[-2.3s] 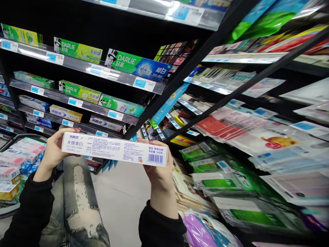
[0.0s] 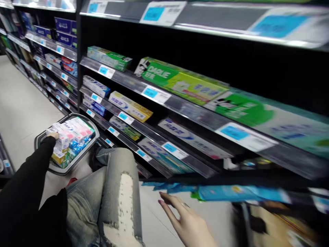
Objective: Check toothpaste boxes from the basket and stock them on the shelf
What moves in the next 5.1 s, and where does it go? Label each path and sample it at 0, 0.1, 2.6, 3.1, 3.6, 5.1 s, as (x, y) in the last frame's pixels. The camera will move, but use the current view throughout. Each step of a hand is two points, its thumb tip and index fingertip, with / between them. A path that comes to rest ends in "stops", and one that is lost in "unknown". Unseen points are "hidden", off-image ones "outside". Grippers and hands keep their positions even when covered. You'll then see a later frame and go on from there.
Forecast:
white and pink toothpaste box: hidden (58, 134) hidden hidden outside (253, 222)
right hand: (160, 199)/(157, 194) (168, 193)/(164, 189) unknown

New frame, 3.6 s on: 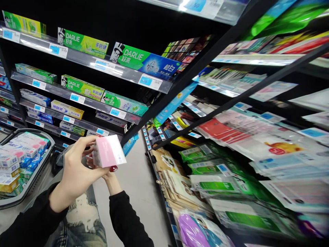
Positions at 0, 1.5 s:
white and pink toothpaste box: (105, 152) (108, 144)
left hand: (108, 163)/(100, 139) (77, 149)/(69, 125)

